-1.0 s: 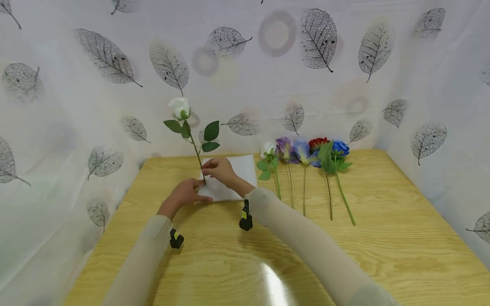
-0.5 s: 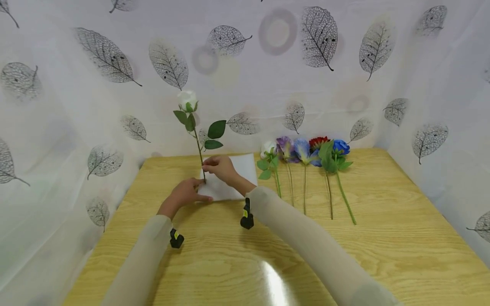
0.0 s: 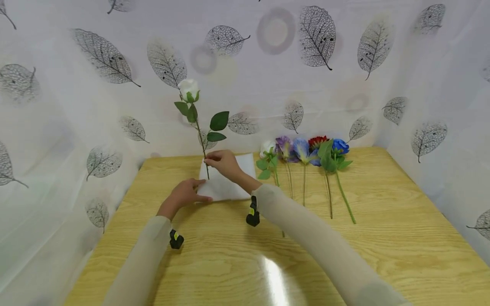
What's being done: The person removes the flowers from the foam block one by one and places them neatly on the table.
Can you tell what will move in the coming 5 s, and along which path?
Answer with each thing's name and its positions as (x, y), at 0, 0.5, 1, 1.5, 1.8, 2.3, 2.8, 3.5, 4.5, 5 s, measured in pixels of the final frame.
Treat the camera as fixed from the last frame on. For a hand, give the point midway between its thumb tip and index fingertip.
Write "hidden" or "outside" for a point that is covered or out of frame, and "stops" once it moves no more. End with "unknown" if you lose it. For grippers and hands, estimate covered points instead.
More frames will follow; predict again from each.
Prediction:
white rose with dark green leaves: (198, 126) (214, 120) (244, 115) (279, 111) (304, 110) (342, 120) (365, 136) (375, 152) (371, 166) (367, 172)
right hand: (204, 159) (220, 154) (248, 147) (283, 145) (305, 145) (343, 153) (368, 164) (381, 180) (380, 188) (375, 193)

